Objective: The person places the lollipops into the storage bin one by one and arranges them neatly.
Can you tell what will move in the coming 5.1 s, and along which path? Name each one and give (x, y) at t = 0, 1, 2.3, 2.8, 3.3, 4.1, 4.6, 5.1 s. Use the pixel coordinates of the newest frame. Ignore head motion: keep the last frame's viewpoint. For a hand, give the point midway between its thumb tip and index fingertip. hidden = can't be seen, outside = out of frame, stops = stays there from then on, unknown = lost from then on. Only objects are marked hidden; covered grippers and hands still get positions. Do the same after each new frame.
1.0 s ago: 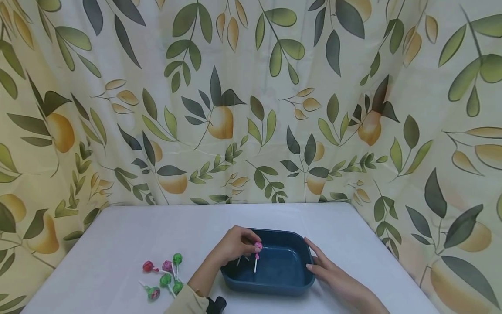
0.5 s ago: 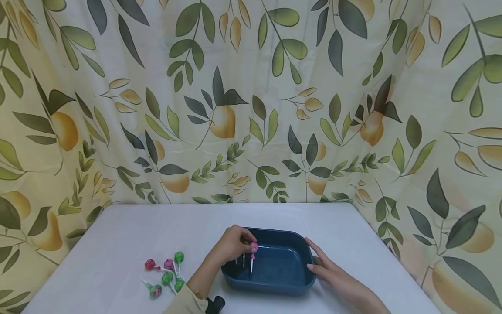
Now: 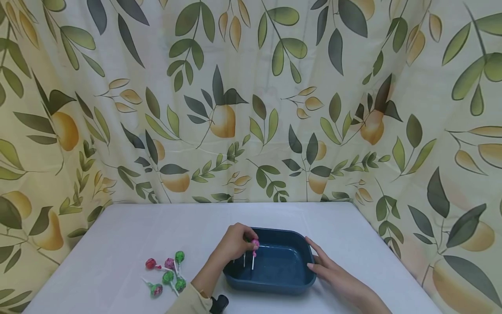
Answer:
left hand: (266, 244) (268, 243) (265, 244) (267, 242) (267, 237) (247, 228) (230, 233) (208, 236)

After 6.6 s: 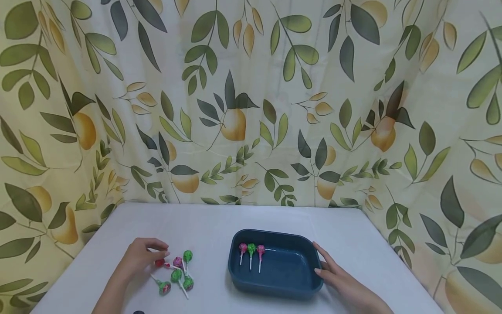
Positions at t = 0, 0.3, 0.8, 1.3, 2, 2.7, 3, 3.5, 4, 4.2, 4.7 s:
red lollipop: (160, 263) (160, 263) (161, 261) (161, 261) (162, 260) (162, 255) (163, 253) (169, 245) (174, 240) (179, 238) (193, 235)
left hand: (177, 251) (174, 255) (173, 259) (172, 261) (173, 258) (172, 254) (172, 251) (178, 243) (184, 239) (189, 237) (203, 233)

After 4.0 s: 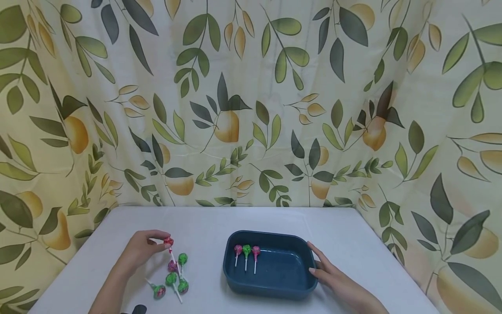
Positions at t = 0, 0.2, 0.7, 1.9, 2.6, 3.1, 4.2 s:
red lollipop: (169, 242) (174, 241) (187, 237) (206, 231) (222, 231) (233, 233) (257, 241)
left hand: (179, 241) (183, 239) (197, 235) (217, 229) (233, 228) (243, 230) (268, 239)

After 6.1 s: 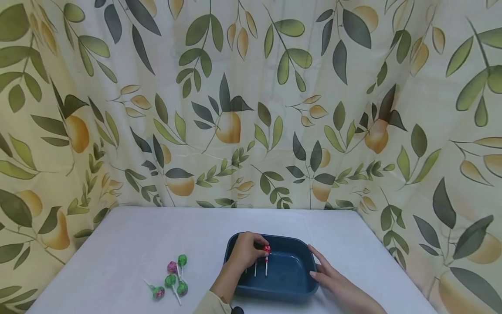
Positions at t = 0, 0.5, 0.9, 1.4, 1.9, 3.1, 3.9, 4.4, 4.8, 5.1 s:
left hand: (277, 249) (278, 251) (277, 253) (277, 252) (278, 250) (279, 241) (256, 237) (237, 237) (219, 240) (211, 243)

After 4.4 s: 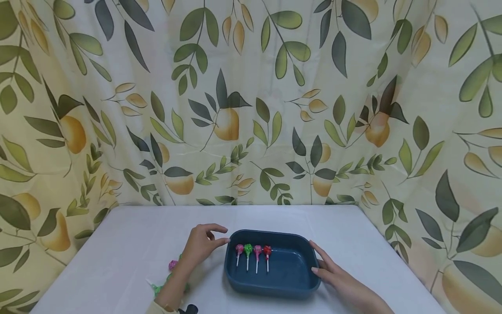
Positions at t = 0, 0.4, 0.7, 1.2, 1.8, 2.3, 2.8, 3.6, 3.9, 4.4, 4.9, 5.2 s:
green lollipop: (183, 260) (183, 260) (183, 260) (183, 260) (183, 260) (183, 260) (184, 258) (184, 257) (189, 250) (193, 243) (197, 238) (201, 235)
left hand: (237, 235) (219, 238) (211, 241) (198, 246) (192, 251) (195, 255) (194, 257) (196, 256) (198, 249) (203, 241) (208, 237) (211, 235)

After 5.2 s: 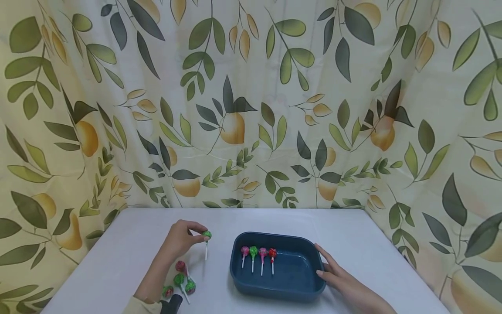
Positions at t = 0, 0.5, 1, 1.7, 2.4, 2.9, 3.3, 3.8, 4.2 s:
green lollipop: (207, 236) (214, 234) (230, 229) (242, 233) (257, 238) (267, 241) (274, 244) (283, 248) (285, 249)
left hand: (217, 236) (225, 232) (239, 228) (252, 232) (267, 236) (277, 240) (284, 242) (292, 245) (294, 247)

